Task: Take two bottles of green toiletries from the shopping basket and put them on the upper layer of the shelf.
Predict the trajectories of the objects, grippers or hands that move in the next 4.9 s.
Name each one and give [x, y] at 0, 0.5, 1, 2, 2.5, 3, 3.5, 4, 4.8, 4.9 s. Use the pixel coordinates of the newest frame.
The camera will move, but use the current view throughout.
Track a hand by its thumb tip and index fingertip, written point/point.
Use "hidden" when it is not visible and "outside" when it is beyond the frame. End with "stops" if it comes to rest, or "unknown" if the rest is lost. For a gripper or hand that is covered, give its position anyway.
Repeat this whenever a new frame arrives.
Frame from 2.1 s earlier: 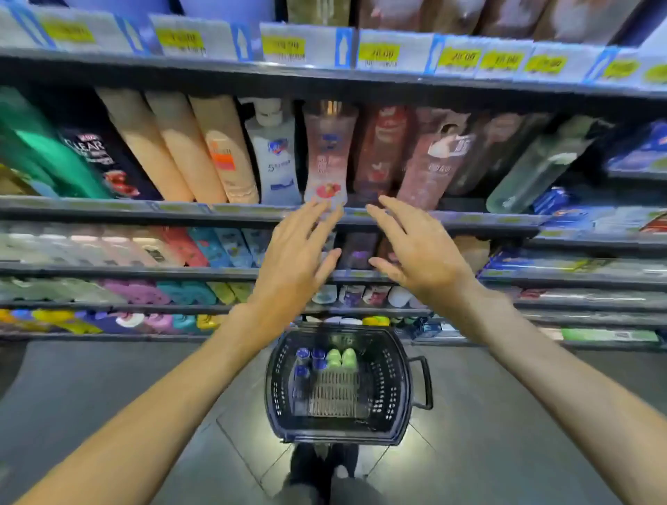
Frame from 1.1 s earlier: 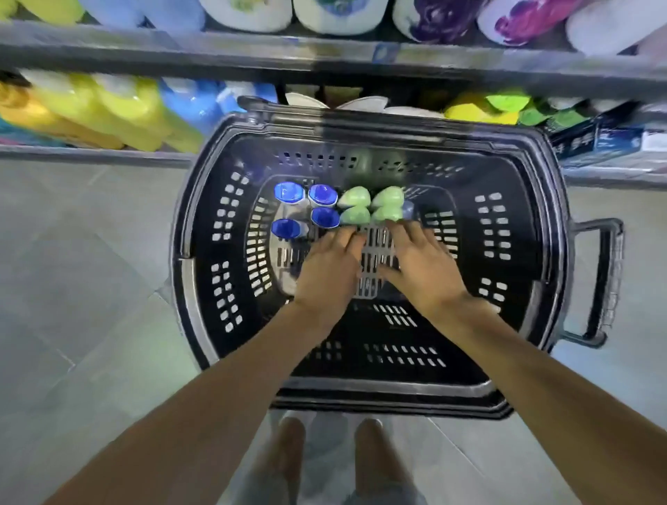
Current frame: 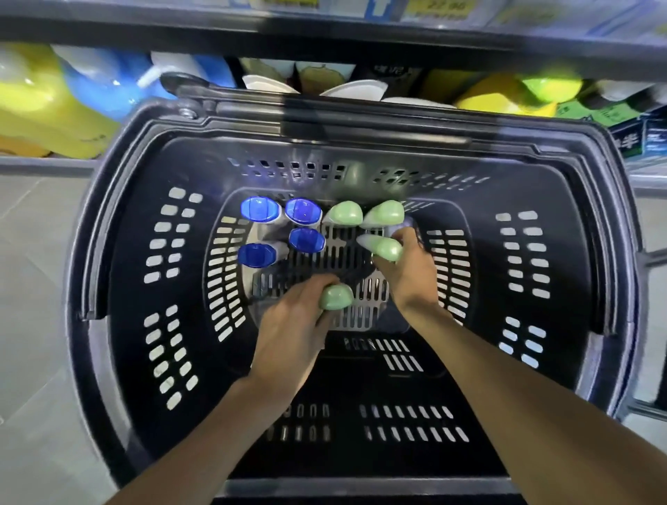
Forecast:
white bottle with green cap: [333, 297] [314, 311] hidden hidden hidden hidden hidden hidden hidden hidden
white bottle with green cap: [380, 248] [419, 266] hidden hidden hidden hidden hidden hidden hidden hidden
left hand: [339, 313]/[335, 281] [332, 313]/[321, 267] unknown
right hand: [371, 256]/[389, 241] [415, 274]/[427, 245] unknown

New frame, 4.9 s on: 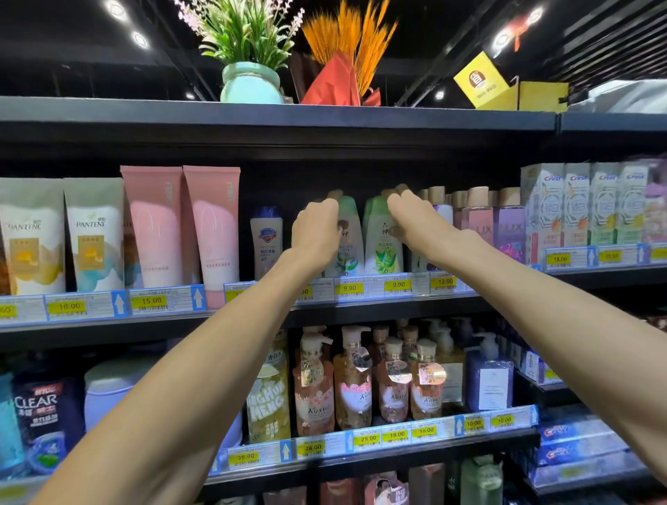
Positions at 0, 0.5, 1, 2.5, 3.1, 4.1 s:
left hand: [337, 223]/[328, 218] [341, 227]/[332, 214] [318, 295]/[314, 253] outside outside outside
right hand: [400, 225]/[396, 211] [392, 232]/[389, 199] [358, 296]/[363, 238] outside outside outside

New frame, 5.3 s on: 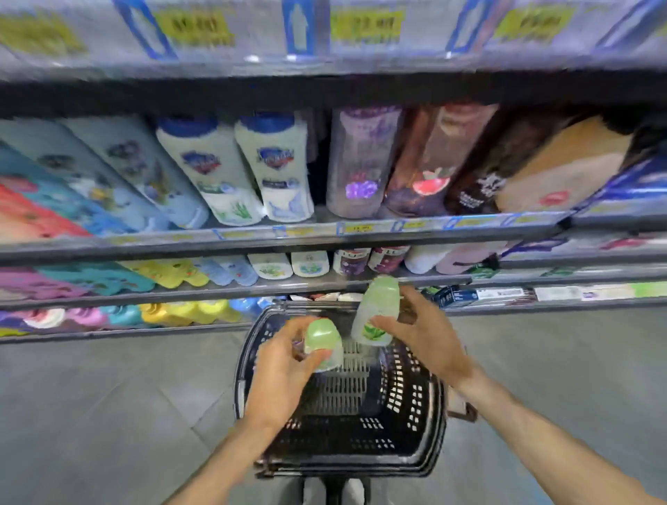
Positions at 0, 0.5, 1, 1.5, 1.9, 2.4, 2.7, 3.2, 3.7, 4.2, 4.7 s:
white bottle with green cap: [323, 345] [243, 124] hidden hidden hidden hidden hidden hidden hidden hidden hidden
white bottle with green cap: [376, 311] [629, 14] hidden hidden hidden hidden hidden hidden hidden hidden hidden
left hand: [328, 354]/[324, 327] [287, 137]/[245, 28] unknown
right hand: [370, 320]/[382, 298] [516, 130]/[521, 62] unknown

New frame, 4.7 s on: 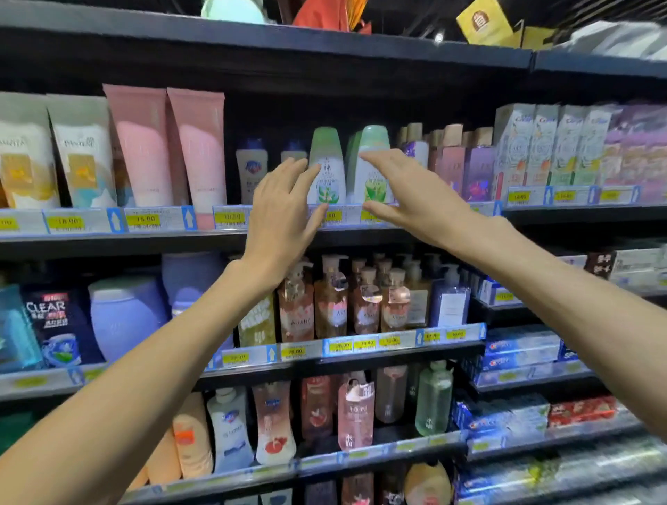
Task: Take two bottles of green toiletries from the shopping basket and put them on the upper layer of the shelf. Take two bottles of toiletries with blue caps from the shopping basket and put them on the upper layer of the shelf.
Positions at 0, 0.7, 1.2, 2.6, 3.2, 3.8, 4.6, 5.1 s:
white bottle with blue cap: hidden outside hidden outside outside outside [234, 489] [209, 302]
white bottle with blue cap: hidden outside outside outside outside outside [293, 445] [302, 289]
left hand: [324, 203]/[314, 166] [257, 466]/[249, 421] outside outside outside outside [254, 479]/[239, 452] [250, 298]/[244, 273]
right hand: [366, 207]/[365, 155] [299, 466]/[286, 404] outside outside outside outside [297, 447]/[293, 417] [302, 281]/[299, 256]

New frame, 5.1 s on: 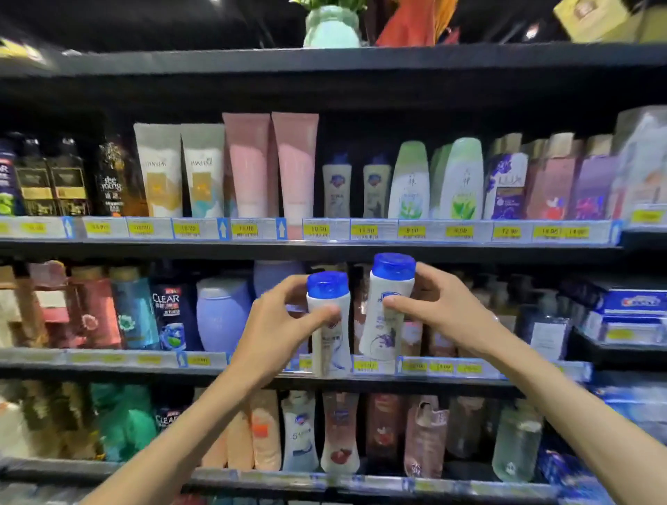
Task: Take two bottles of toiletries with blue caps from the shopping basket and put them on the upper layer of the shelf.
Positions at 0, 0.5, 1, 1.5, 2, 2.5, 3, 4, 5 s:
white bottle with blue cap: [329, 324] [330, 164] [345, 182] [350, 189] [347, 192] [347, 192] [349, 192] hidden hidden
white bottle with blue cap: [387, 307] [395, 202] [401, 156] [374, 168] [368, 182] [367, 184] [369, 185] hidden hidden
left hand: [335, 311]/[330, 287] [337, 150]/[330, 130] [351, 171]/[335, 149] [335, 189]/[345, 159] [339, 192]/[343, 165] [336, 196]/[343, 162] [330, 199]/[341, 154] [298, 411]/[289, 371] outside
right hand: [386, 299]/[383, 273] [397, 192]/[396, 170] [401, 148]/[405, 133] [369, 158]/[379, 143] [365, 181]/[375, 143] [362, 180]/[373, 141] [365, 177]/[380, 143] [334, 401]/[332, 350] outside

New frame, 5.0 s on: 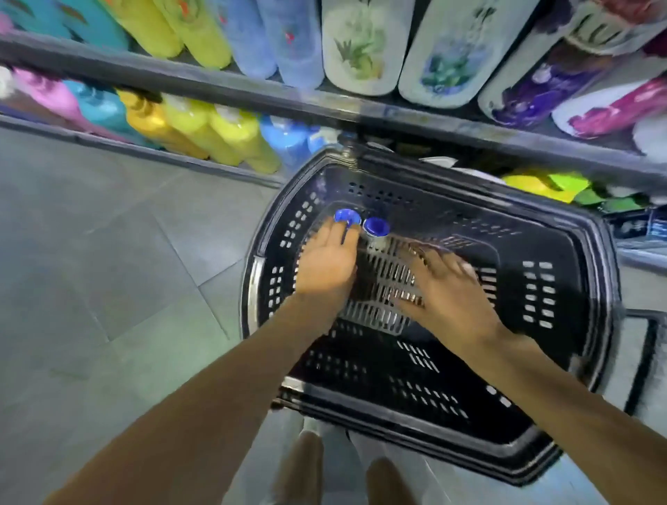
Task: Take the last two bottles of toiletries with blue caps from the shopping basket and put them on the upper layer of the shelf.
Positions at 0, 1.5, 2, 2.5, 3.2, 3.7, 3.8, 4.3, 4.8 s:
white bottle with blue cap: [347, 219] [304, 228] hidden hidden hidden hidden hidden hidden hidden
white bottle with blue cap: [375, 230] [379, 233] [446, 193] hidden hidden hidden hidden hidden hidden
left hand: [343, 259]/[351, 221] [326, 264]/[327, 241] [328, 229]/[316, 175] unknown
right hand: [392, 299]/[403, 248] [366, 236]/[388, 224] [425, 220]/[456, 175] unknown

